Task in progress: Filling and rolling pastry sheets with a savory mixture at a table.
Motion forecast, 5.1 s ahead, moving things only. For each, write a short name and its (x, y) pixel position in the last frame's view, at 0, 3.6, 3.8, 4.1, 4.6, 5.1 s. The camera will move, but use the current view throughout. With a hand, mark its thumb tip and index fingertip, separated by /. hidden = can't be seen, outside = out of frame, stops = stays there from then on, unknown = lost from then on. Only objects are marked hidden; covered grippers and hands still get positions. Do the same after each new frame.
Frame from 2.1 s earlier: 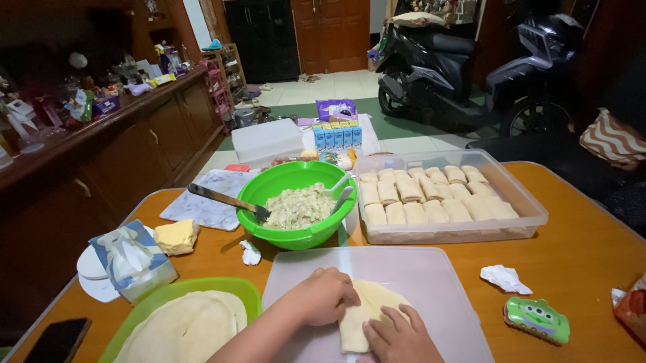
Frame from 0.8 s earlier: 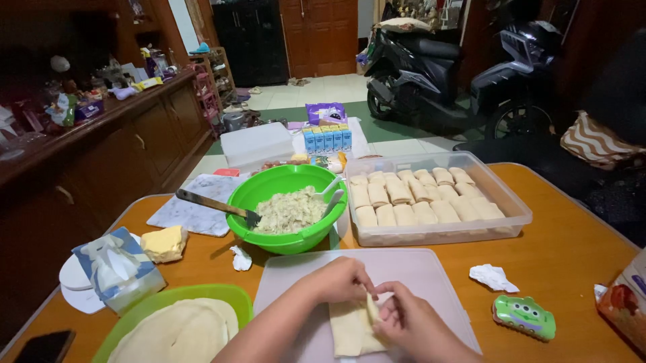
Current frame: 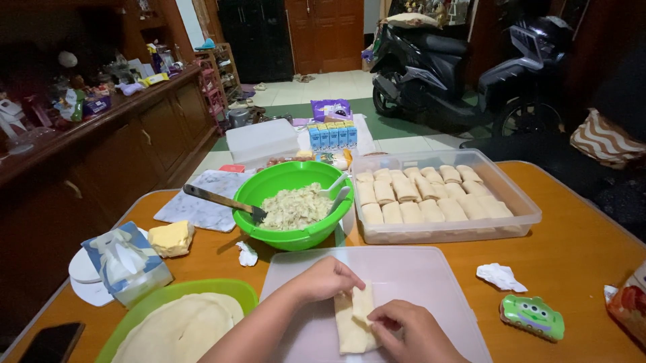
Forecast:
filled pastry sheet roll: (355, 319) (357, 307) (363, 306) (362, 315) (360, 315) (357, 303)
right hand: (373, 332)/(372, 320) (385, 321)/(367, 299) (391, 313)/(372, 292) (374, 301)/(362, 290) (367, 293)/(362, 289) (376, 330)/(369, 319)

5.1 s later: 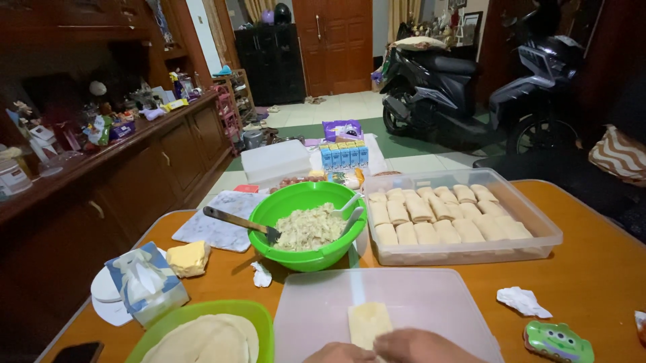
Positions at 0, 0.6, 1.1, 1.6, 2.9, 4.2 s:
left hand: outside/(372, 358) outside/(369, 362) outside/(365, 358) (363, 347)/(368, 334) (354, 361)/(362, 336) (359, 320)/(359, 307)
right hand: (391, 355)/(382, 344) (390, 362)/(389, 358) outside/(385, 351) (392, 347)/(382, 336) (394, 359)/(380, 336) (384, 315)/(376, 304)

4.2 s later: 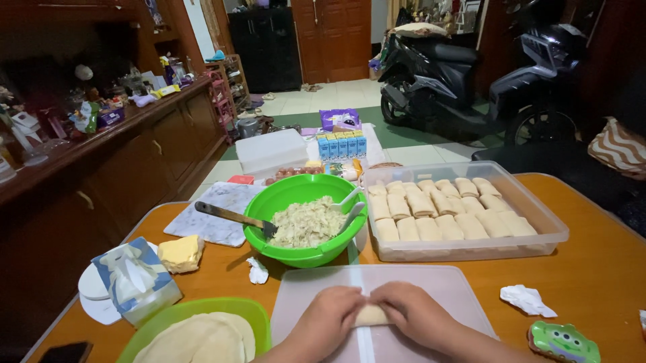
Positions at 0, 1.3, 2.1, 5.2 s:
filled pastry sheet roll: (370, 315) (375, 329) (382, 332) hidden
left hand: (357, 313)/(358, 299) (360, 325)/(360, 317) (361, 345)/(377, 323) unknown
right hand: (383, 308)/(375, 296) (386, 318)/(382, 318) (398, 334)/(382, 318) (390, 205)/(387, 201)

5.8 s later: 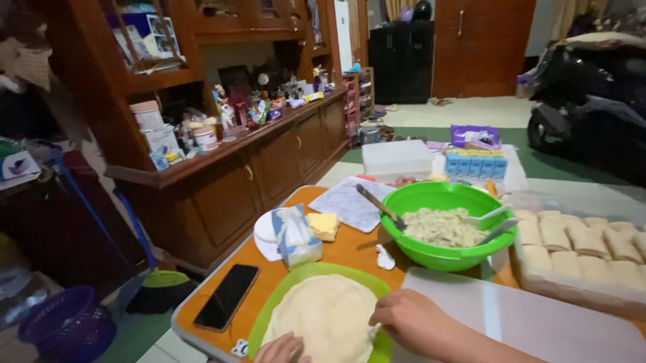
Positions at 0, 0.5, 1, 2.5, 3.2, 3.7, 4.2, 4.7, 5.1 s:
left hand: (305, 354)/(296, 339) (288, 342)/(280, 330) (288, 344)/(281, 330) (383, 330)/(369, 314) (378, 321)/(371, 319) (282, 351)/(281, 335) (294, 351)/(292, 337) (294, 342)/(292, 338) (292, 337)/(291, 334)
right hand: (385, 332)/(375, 325) (376, 308)/(373, 297) (377, 310)/(376, 300) (378, 306)/(377, 289) (380, 323)/(375, 315) (379, 339)/(379, 334) (374, 334)/(374, 329) (383, 343)/(366, 342) (373, 348)/(367, 343)

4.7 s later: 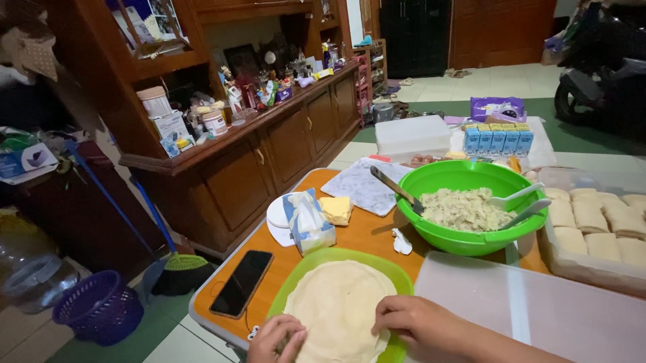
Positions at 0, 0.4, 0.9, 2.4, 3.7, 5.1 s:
round pastry sheet: (339, 310) (339, 310) (339, 310) (334, 298) (331, 306) (360, 300)
left hand: (303, 333)/(300, 329) (300, 328)/(299, 324) (297, 339)/(306, 325) (311, 329)/(309, 319) (300, 322)/(302, 307) (351, 261)/(358, 250)
right hand: (394, 337)/(376, 335) (384, 341)/(378, 336) (385, 341)/(372, 336) (315, 358)/(323, 327) (319, 321)/(324, 320) (373, 286)/(372, 290)

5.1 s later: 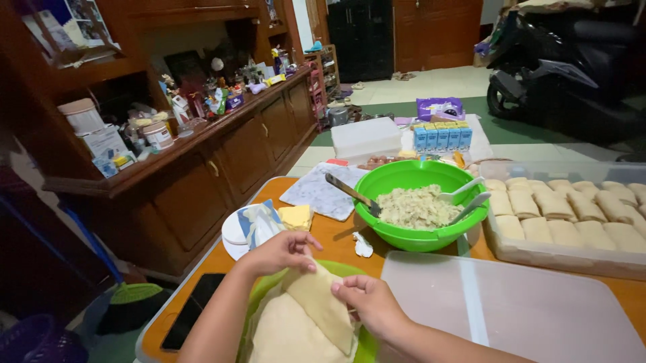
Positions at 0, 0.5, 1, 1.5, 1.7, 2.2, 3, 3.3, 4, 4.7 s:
round pastry sheet: (319, 302) (348, 280) (386, 251) (481, 303) (500, 324) (487, 325) (480, 320) (491, 320) (475, 321) (486, 323)
left hand: (313, 264)/(319, 253) (347, 238)/(352, 228) (373, 215)/(376, 206) (458, 271)/(458, 251) (480, 287)/(477, 267) (468, 289)/(465, 272) (441, 315)/(421, 293) (456, 326)/(445, 311) outside/(524, 362) (436, 334)/(419, 308)
right hand: (335, 286)/(335, 291) (373, 258)/(368, 264) (409, 235)/(404, 237) (516, 272)/(513, 271) (517, 291)/(520, 291) (509, 299)/(510, 282) (528, 331)/(532, 314) (527, 335)/(524, 299) (532, 333)/(531, 293) (546, 318)/(549, 301)

